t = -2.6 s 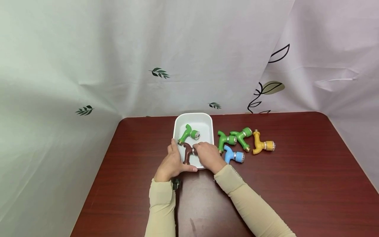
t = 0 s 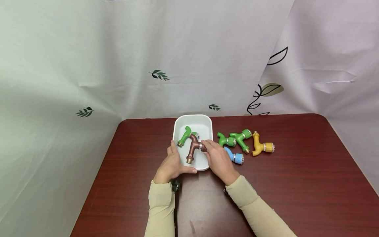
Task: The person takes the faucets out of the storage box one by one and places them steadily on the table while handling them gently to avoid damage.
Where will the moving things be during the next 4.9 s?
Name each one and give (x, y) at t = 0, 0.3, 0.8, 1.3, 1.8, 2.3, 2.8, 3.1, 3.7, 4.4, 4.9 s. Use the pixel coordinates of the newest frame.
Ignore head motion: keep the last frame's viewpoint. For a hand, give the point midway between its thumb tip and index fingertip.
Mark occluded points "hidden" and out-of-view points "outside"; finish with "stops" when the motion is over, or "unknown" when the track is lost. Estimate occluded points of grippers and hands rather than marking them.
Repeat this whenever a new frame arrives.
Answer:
brown faucet: (195, 146) (197, 146) (201, 147) (206, 149) (212, 150) (217, 152) (226, 153) (230, 155) (240, 157) (247, 162) (250, 164)
right hand: (200, 148) (202, 148) (207, 150) (211, 152) (218, 154) (223, 156) (233, 157) (237, 159) (247, 162) (255, 166) (259, 167)

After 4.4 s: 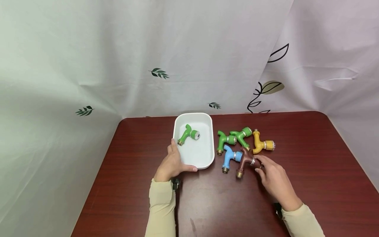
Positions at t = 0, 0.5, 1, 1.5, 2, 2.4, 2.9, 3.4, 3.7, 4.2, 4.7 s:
right hand: (255, 164) (259, 166) (260, 167) (260, 168) (260, 168) (260, 168) (260, 167) (258, 160) (253, 157) (236, 153) (220, 146)

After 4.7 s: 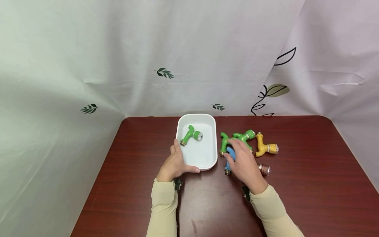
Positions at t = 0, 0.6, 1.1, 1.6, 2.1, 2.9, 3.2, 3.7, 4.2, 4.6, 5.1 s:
green faucet: (191, 134) (191, 134) (191, 134) (191, 134) (191, 134) (191, 134) (193, 134) (195, 136) (196, 140) stops
right hand: (224, 148) (211, 142) (203, 140) (197, 141) (195, 142) (193, 143) (193, 142) (194, 144) (193, 149) stops

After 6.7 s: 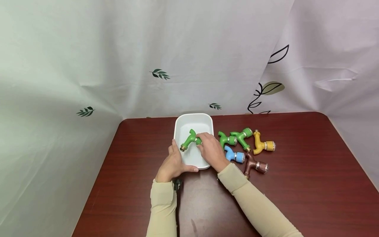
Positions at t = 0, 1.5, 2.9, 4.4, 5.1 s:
green faucet: (192, 139) (198, 142) (215, 145) (240, 152) (254, 154)
right hand: (194, 141) (200, 143) (218, 147) (247, 155) (262, 158)

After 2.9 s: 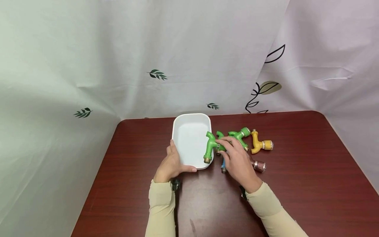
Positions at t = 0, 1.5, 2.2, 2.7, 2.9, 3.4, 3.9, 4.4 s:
green faucet: (213, 145) (238, 151) (252, 154) (264, 156) (267, 159) (276, 163) stops
right hand: (216, 147) (244, 155) (260, 157) (271, 159) (274, 161) (284, 166) (286, 167) (283, 166)

